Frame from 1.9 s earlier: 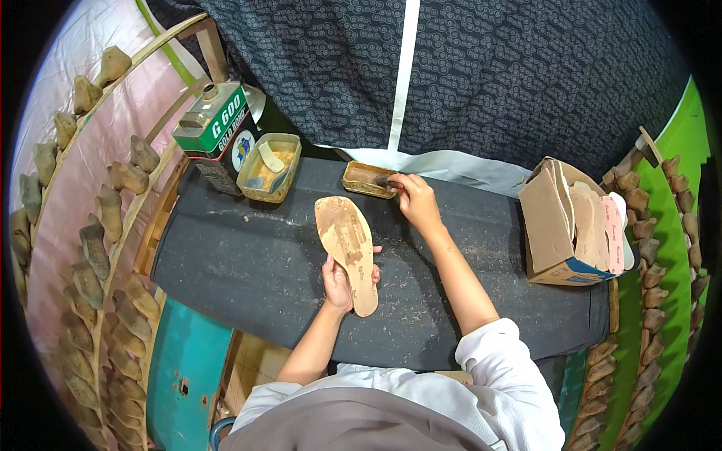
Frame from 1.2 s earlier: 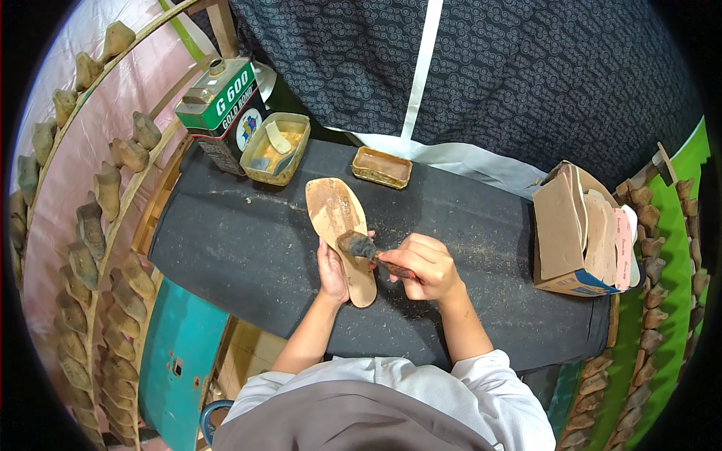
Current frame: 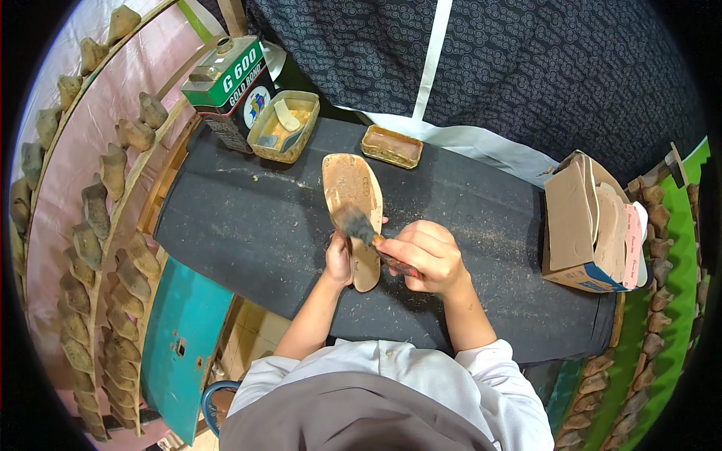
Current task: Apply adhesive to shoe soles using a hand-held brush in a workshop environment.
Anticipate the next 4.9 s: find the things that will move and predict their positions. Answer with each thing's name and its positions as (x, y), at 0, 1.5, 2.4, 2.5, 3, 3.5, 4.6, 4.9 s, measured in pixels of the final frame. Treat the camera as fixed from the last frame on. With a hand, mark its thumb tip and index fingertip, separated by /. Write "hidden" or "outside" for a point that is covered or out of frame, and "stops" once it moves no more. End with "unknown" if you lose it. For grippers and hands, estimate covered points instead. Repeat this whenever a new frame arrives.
tan shoe insole: (355, 216) (358, 216) (336, 215) (333, 214) (338, 217) (332, 217) (338, 221) (329, 213)
glue brush with red handle: (379, 241) (378, 240) (362, 259) (368, 267) (377, 238) (377, 246) (420, 150) (397, 192)
left hand: (331, 222)/(369, 211) (341, 224)/(372, 213) (320, 224)/(364, 212) (312, 222)/(362, 212) (315, 222)/(356, 207) (311, 221)/(345, 202) (313, 222)/(350, 202) (311, 218)/(344, 199)
right hand: (391, 265)/(381, 243) (397, 271)/(383, 249) (388, 283)/(369, 262) (389, 286)/(370, 267) (394, 269)/(382, 248) (401, 272)/(383, 252) (431, 159)/(422, 147) (419, 214)/(405, 193)

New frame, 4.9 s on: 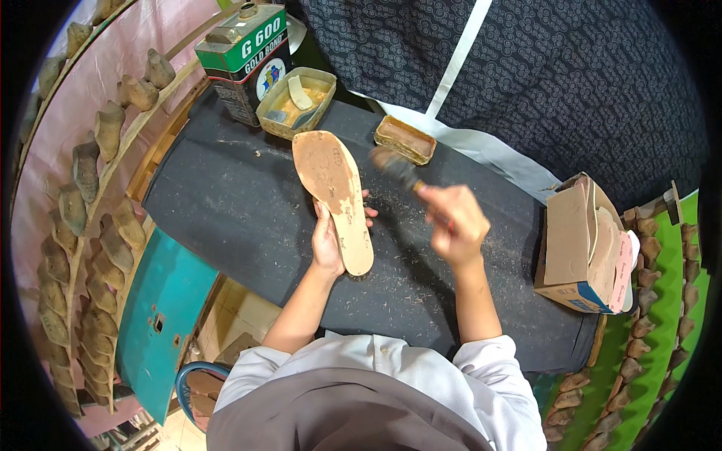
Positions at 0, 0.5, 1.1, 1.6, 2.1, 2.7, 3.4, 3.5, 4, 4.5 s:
tan shoe insole: (337, 198) (336, 194) (338, 194) (337, 194) (332, 193) (318, 193) (320, 195) (323, 191) (339, 196) (352, 198)
glue brush with red handle: (416, 186) (381, 253) (381, 267) (379, 257) (388, 274) (376, 275) (389, 280) (391, 270) (452, 177) (430, 149)
left hand: (318, 201)/(354, 185) (317, 199)/(353, 182) (321, 200)/(352, 183) (321, 197)/(356, 183) (315, 198)/(347, 180) (301, 199)/(328, 176) (299, 201)/(329, 178) (304, 201)/(336, 179) (316, 203)/(358, 199) (326, 209)/(362, 209)
right hand: (434, 211)/(425, 189) (403, 281)/(389, 260) (398, 277)/(386, 262) (399, 278)/(388, 266) (404, 283)/(392, 270) (404, 294)/(387, 283) (411, 288)/(394, 281) (415, 281)/(397, 273) (469, 199)/(464, 179) (439, 156)/(435, 144)

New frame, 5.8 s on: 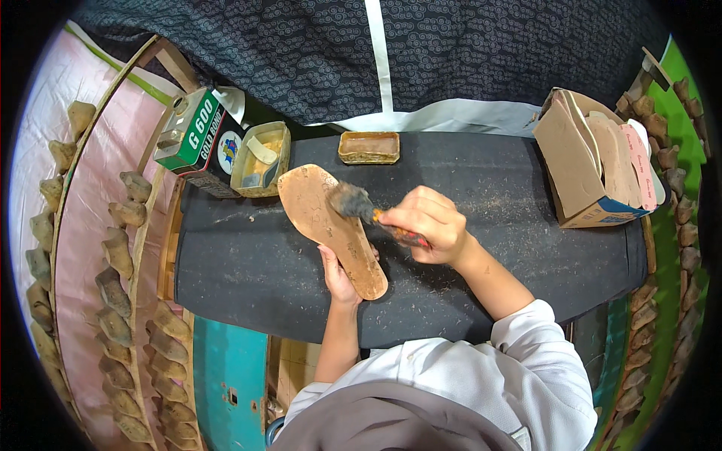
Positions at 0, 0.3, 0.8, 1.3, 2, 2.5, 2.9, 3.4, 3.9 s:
tan shoe insole: (334, 229) (330, 227) (328, 229) (320, 229) (314, 231) (303, 236) (297, 237) (293, 243) (293, 243)
glue brush with red handle: (379, 216) (382, 230) (381, 244) (388, 263) (382, 253) (383, 267) (387, 275) (390, 275) (394, 273)
left hand: (315, 246)/(347, 226) (311, 247)/(339, 222) (312, 248)/(337, 221) (306, 250)/(330, 223) (299, 252)/(322, 224) (289, 258)/(304, 231) (287, 258)/(309, 232) (277, 263)/(299, 236) (278, 264)/(300, 236)
right hand: (402, 232)/(388, 217) (408, 251)/(392, 237) (402, 261)/(389, 251) (410, 268)/(396, 259) (413, 265)/(392, 252) (413, 272)/(389, 265) (416, 275)/(395, 273) (421, 271)/(397, 268) (422, 271)/(401, 268)

